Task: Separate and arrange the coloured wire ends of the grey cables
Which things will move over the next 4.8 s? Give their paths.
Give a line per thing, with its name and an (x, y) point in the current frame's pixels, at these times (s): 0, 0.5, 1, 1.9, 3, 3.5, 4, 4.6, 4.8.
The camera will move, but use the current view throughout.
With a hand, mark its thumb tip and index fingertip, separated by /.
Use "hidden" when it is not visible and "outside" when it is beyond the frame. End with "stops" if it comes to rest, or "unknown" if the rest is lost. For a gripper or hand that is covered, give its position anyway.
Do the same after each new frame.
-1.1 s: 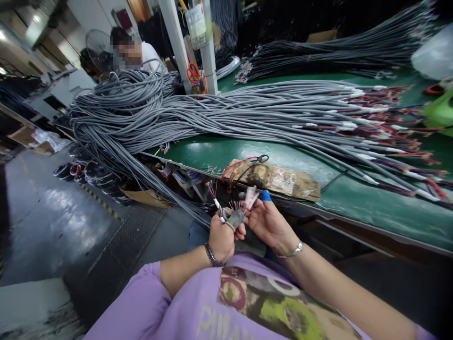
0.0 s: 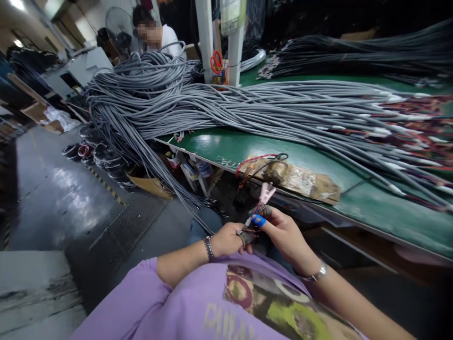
grey cables with coloured wire ends: (248, 228) (247, 227) (244, 219) (244, 218) (242, 215) (242, 215) (247, 211) (252, 210) (251, 211)
left hand: (263, 236)/(253, 245) (261, 226)/(254, 242) (263, 223)/(254, 237) (261, 224)/(252, 237) (258, 222)/(250, 232) (255, 218)/(247, 230) (262, 218)/(254, 223) (268, 219)/(261, 225) (268, 220)/(260, 227)
right hand: (254, 218)/(254, 217) (258, 224)/(259, 225) (259, 221)/(260, 223) (258, 215)/(258, 220) (253, 215)/(252, 218) (263, 209)/(261, 216) (278, 186)/(263, 195) (278, 185)/(263, 194) (282, 185)/(265, 196)

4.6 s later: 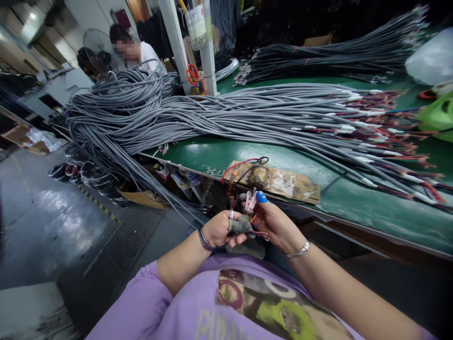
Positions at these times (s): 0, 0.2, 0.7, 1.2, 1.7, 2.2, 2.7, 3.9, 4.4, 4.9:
grey cables with coloured wire ends: (237, 218) (236, 220) (236, 220) (234, 219) (236, 217) (236, 216) (234, 221) (237, 219) (228, 223) (232, 220)
left hand: (252, 227)/(248, 232) (252, 228)/(247, 234) (252, 226)/(249, 233) (249, 224)/(247, 231) (250, 223)/(247, 228) (250, 222)/(247, 226) (248, 227)/(245, 232) (255, 222)/(247, 238) (241, 224)/(238, 234) (247, 219)/(244, 229)

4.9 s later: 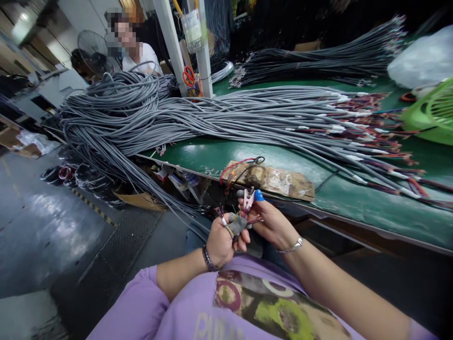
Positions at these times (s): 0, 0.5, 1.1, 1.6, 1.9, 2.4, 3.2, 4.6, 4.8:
left hand: (245, 217)/(243, 227) (244, 221)/(242, 232) (244, 216)/(243, 228) (243, 217)/(242, 228) (239, 223)/(237, 232) (240, 224)/(235, 232) (248, 219)/(245, 225) (248, 230)/(241, 239) (241, 222)/(236, 231)
right hand: (254, 189)/(242, 195) (257, 188)/(244, 196) (252, 192)/(245, 197) (256, 192)/(245, 200) (259, 191)/(250, 203) (252, 194)/(246, 200) (251, 191)/(248, 198) (250, 216)/(249, 221) (247, 224)/(245, 224)

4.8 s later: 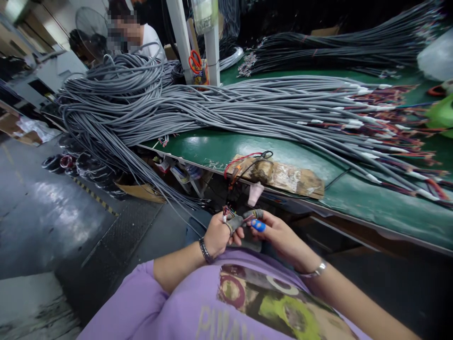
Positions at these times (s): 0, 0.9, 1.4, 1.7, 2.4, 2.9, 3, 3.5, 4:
left hand: (245, 217)/(239, 226) (241, 224)/(239, 229) (247, 226)/(242, 234) (242, 218)/(239, 229) (240, 217)/(236, 226) (237, 215)/(234, 224) (237, 215)/(234, 224) (233, 211)/(230, 219) (247, 211)/(244, 219)
right hand: (251, 219)/(248, 220) (238, 219)/(244, 222) (238, 222)/(245, 225) (239, 216)/(244, 222) (237, 214)/(240, 219) (247, 209)/(247, 216) (243, 213)/(245, 219) (240, 221)/(244, 226) (262, 185)/(249, 195)

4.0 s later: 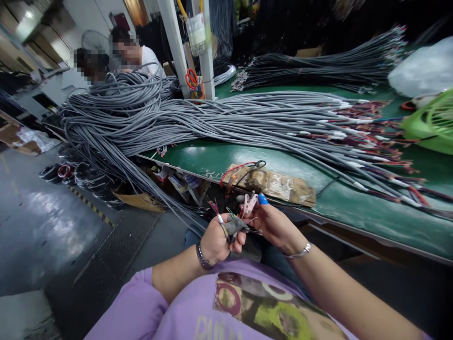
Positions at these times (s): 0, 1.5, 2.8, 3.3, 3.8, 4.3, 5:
grey cables with coloured wire ends: (228, 219) (232, 221) (231, 220) (231, 223) (239, 233) (233, 227) (219, 223)
left hand: (242, 220)/(240, 228) (249, 219)/(245, 230) (243, 218)/(241, 225) (242, 223)/(240, 230) (255, 240)/(248, 247) (246, 229)/(243, 238) (232, 221)/(231, 228)
right hand: (256, 194)/(244, 203) (257, 193)/(244, 202) (256, 190)/(244, 201) (254, 206)/(246, 217) (243, 229)/(246, 232) (242, 226)/(245, 230) (250, 216)/(253, 226)

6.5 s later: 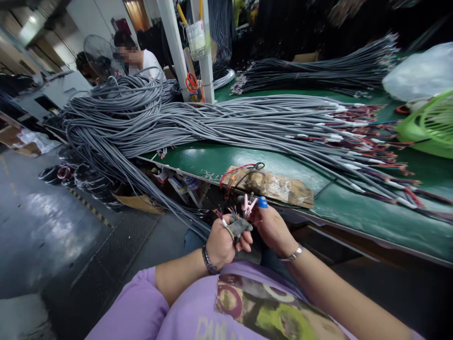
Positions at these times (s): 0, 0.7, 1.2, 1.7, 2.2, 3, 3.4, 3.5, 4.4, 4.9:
grey cables with coloured wire ends: (231, 219) (231, 220) (231, 230) (228, 228) (228, 227) (231, 229) (224, 224) (227, 222) (231, 222) (233, 231)
left hand: (247, 219)/(246, 228) (249, 222)/(246, 231) (246, 230)/(245, 243) (243, 228)/(241, 238) (242, 227)/(240, 238) (244, 230)/(241, 239) (239, 223)/(239, 234) (242, 221)/(242, 232) (246, 220)/(244, 230) (246, 232)/(244, 242)
right hand: (258, 196)/(244, 209) (259, 195)/(246, 205) (248, 229)/(246, 230) (244, 229)/(245, 230) (242, 226)/(242, 227) (239, 227)/(242, 230) (255, 206)/(249, 216) (255, 202)/(246, 213) (260, 197)/(245, 209) (242, 227)/(244, 231)

